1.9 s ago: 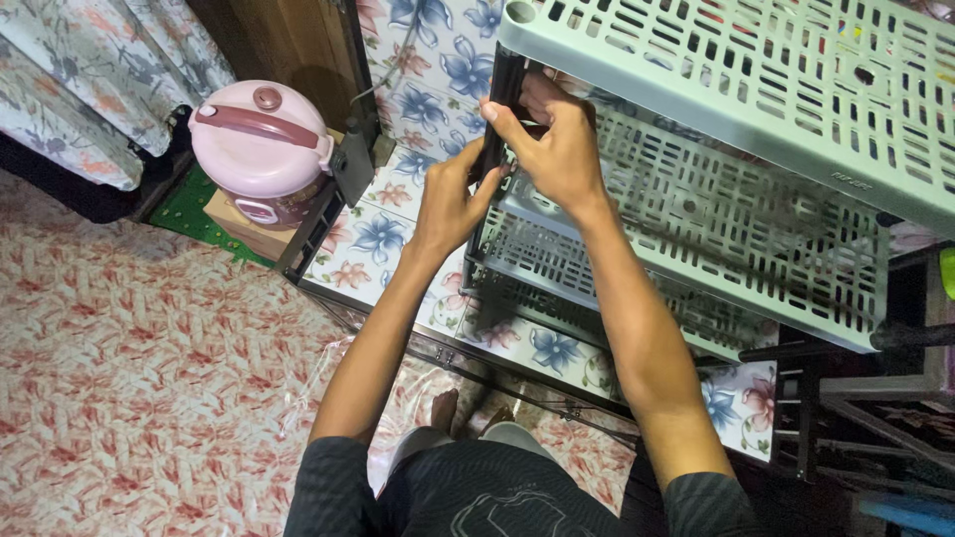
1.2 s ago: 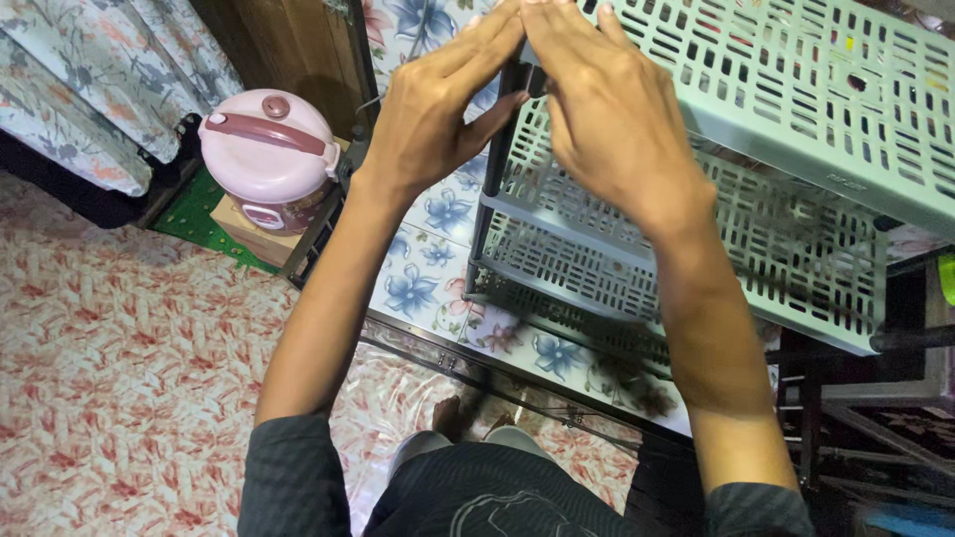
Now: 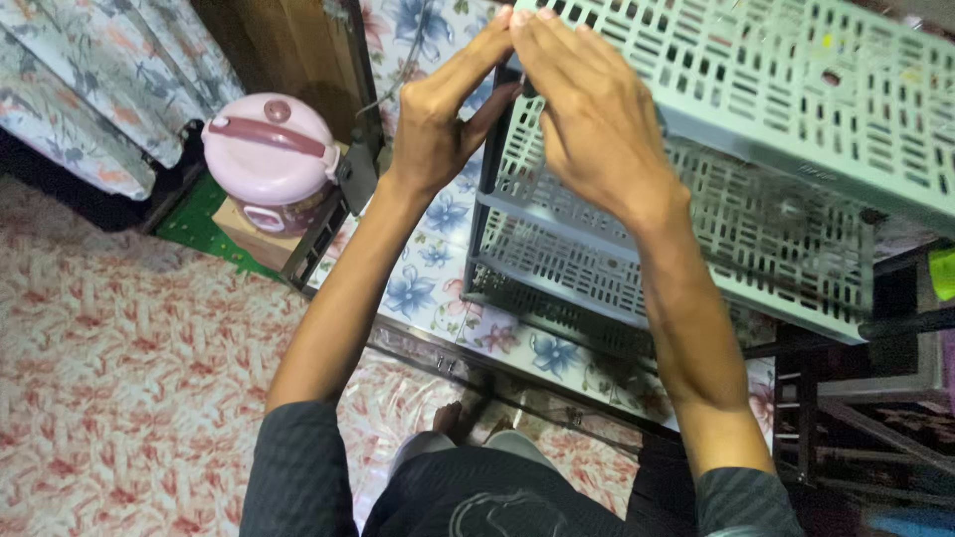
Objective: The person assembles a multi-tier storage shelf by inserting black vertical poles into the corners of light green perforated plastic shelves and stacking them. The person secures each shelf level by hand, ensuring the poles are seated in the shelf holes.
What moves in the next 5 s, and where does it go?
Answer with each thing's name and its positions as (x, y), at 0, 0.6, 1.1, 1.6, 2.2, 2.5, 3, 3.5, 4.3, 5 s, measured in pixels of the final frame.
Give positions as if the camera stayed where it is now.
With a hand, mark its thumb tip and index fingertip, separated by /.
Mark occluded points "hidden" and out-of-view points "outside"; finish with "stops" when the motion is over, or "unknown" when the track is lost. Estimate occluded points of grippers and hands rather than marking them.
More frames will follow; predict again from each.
light green plastic shelf rack with black poles: (686, 201) (690, 185) (747, 212) (765, 224) (717, 219) (694, 222) (683, 227) (687, 229) (690, 217) (663, 218)
left hand: (512, 88)/(511, 25) (547, 74)/(550, 17) (671, 114)/(670, 61) (682, 129)/(693, 79) (596, 206)/(580, 142) (575, 224)/(560, 172) (587, 244)/(580, 201) (619, 262)/(618, 218) (628, 334)/(645, 289) (599, 340)/(598, 285)
right hand: (559, 99)/(524, 14) (634, 106)/(649, 51) (810, 167)/(813, 130) outside (836, 320)/(898, 296) (803, 326)/(817, 306) (768, 319)/(791, 297) (746, 315)/(769, 291) (646, 317)/(672, 288) (603, 322)/(620, 298)

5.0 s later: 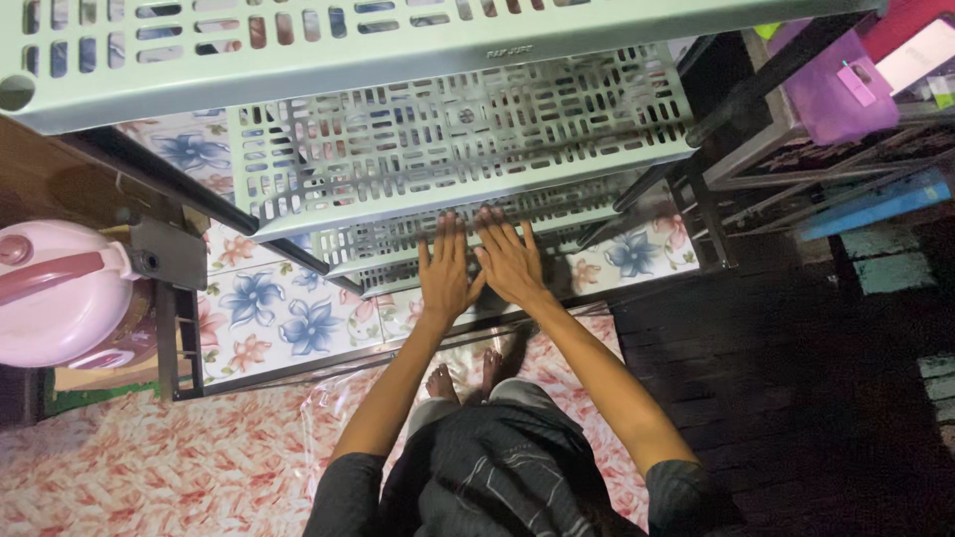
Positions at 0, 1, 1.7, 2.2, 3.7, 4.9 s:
light green plastic shelf rack with black poles: (466, 116) (447, 119) (447, 127) (452, 136) (454, 138) (484, 123)
left hand: (488, 269)/(452, 221) (470, 271)/(428, 225) (577, 256)/(562, 208) (633, 217)/(632, 194) (549, 257)/(547, 207) (500, 270)/(481, 215)
right hand: (480, 251)/(482, 218) (533, 236)/(540, 218) (597, 221)/(598, 211) (666, 184)/(674, 172) (569, 230)/(580, 207) (499, 235)/(505, 209)

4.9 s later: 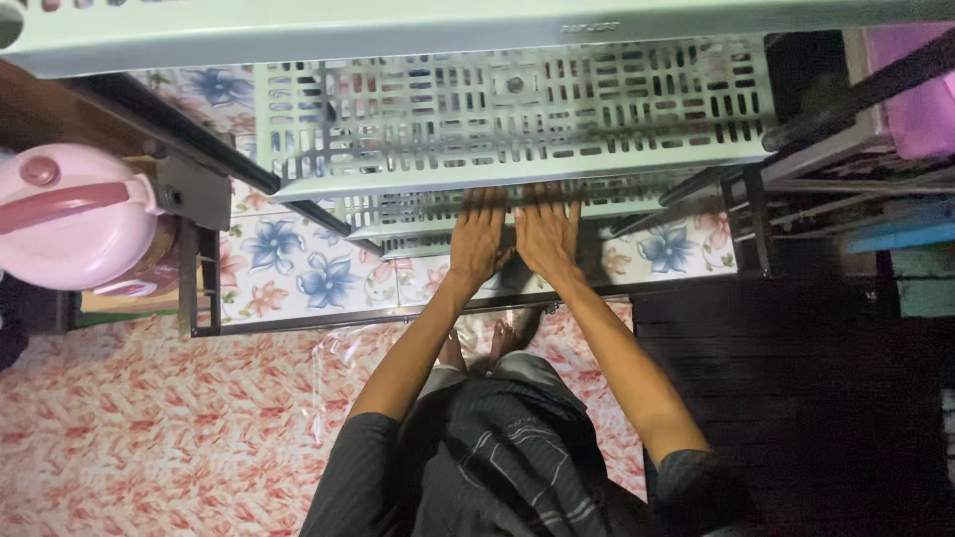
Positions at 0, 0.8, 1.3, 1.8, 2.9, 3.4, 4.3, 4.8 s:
light green plastic shelf rack with black poles: (515, 90) (508, 76) (517, 74) (478, 85) (494, 82) (530, 72) (507, 137) (483, 135)
left hand: (514, 249)/(501, 189) (466, 250)/(434, 185) (427, 253)/(387, 198) (305, 229)/(277, 218) (323, 241)/(306, 221) (409, 277)/(372, 247) (488, 283)/(457, 241) (509, 278)/(476, 232)
right hand: (518, 212)/(527, 185) (471, 212)/(479, 176) (427, 221)/(432, 183) (277, 223)/(274, 201) (290, 230)/(285, 202) (457, 272)/(450, 241) (509, 261)/(519, 233) (531, 249)/(544, 223)

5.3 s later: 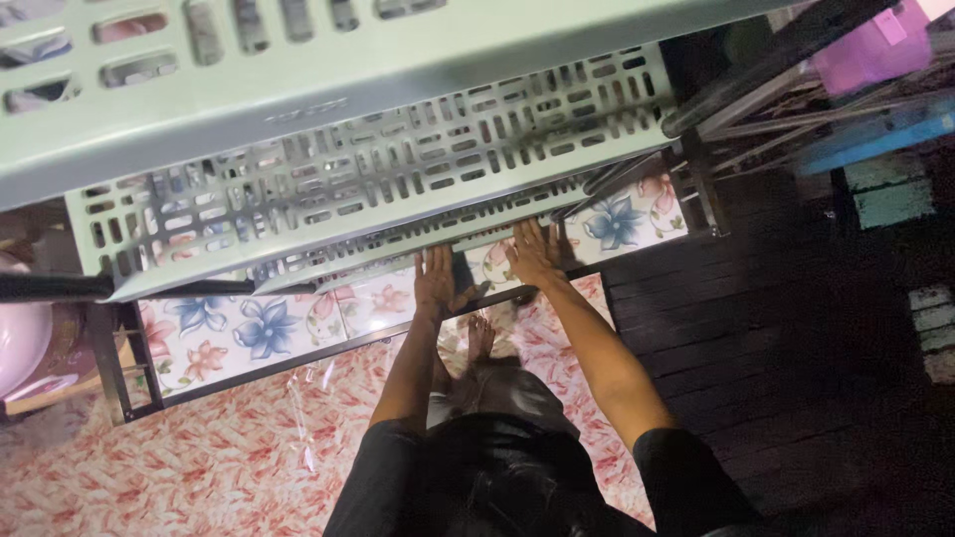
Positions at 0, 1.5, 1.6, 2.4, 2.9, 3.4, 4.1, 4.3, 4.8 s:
light green plastic shelf rack with black poles: (380, 134) (350, 151) (355, 151) (331, 133) (340, 105) (367, 105) (396, 90) (411, 90) (412, 84)
left hand: (477, 292)/(443, 244) (497, 282)/(496, 234) (500, 280)/(497, 235) (544, 257)/(543, 211) (568, 233)/(577, 180) (554, 243)/(552, 189) (389, 275)/(341, 232) (352, 285)/(296, 245) (380, 276)/(320, 235)
right hand: (502, 247)/(514, 219) (506, 254)/(520, 227) (506, 253)/(520, 226) (542, 220)/(550, 222) (578, 207)/(574, 197) (587, 215)/(598, 196) (546, 218)/(561, 187) (543, 219)/(560, 188) (500, 222)/(515, 194)

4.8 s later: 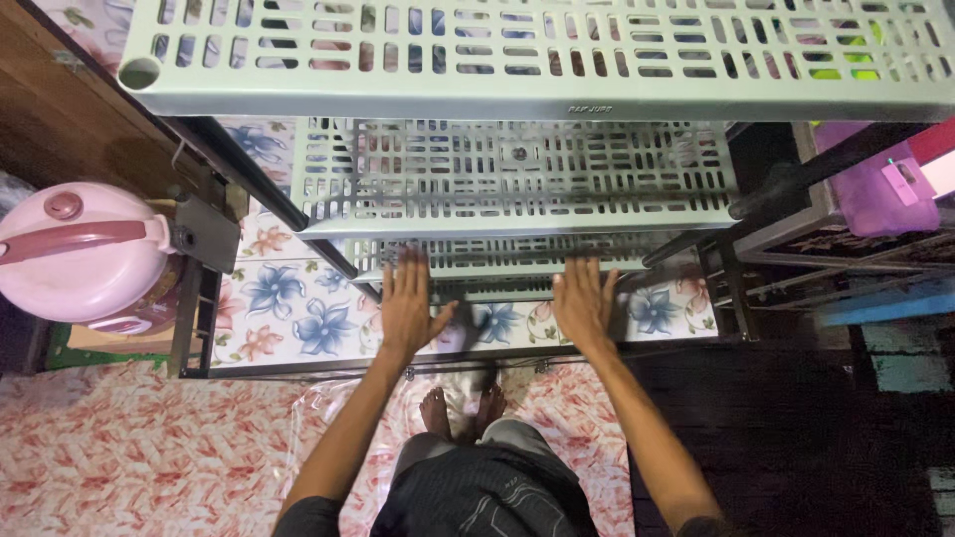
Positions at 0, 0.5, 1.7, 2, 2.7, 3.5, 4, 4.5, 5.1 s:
left hand: (455, 300)/(416, 254) (493, 311)/(462, 256) (505, 248)/(486, 184) (461, 247)/(425, 180) (409, 237)/(359, 170) (394, 188)/(351, 148) (401, 173)/(359, 128) (422, 167)/(374, 121) (458, 171)/(413, 122)
right hand: (562, 277)/(577, 257) (522, 287)/(536, 262) (508, 232)/(511, 189) (546, 229)/(550, 186) (613, 210)/(617, 171) (645, 180)/(660, 145) (643, 166)/(668, 129) (634, 163)/(663, 126) (592, 159)/(621, 123)

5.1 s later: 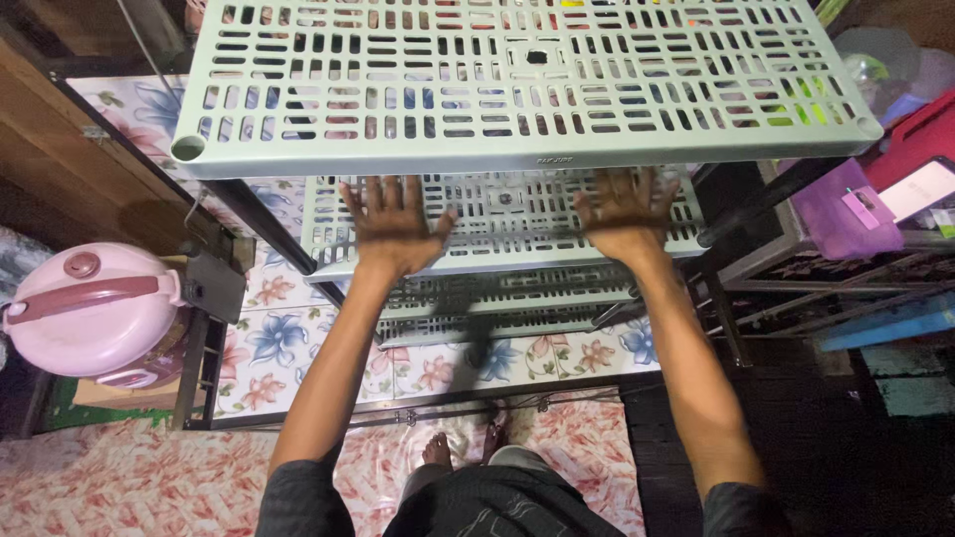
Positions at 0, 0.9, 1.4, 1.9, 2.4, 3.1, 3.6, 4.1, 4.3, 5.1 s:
left hand: (453, 213)/(409, 170) (487, 217)/(452, 173) (503, 226)/(473, 176) (498, 223)/(481, 182) (493, 225)/(482, 185) (489, 250)/(474, 209) (473, 256)/(458, 214) (433, 257)/(421, 217) (427, 257)/(416, 218) (431, 248)/(414, 208)
right hand: (577, 197)/(602, 163) (544, 202)/(565, 166) (524, 212)/(542, 172) (509, 217)/(521, 176) (502, 223)/(508, 185) (503, 245)/(509, 208) (521, 249)/(521, 210) (553, 244)/(548, 206) (551, 241)/(544, 207) (559, 240)/(560, 203)

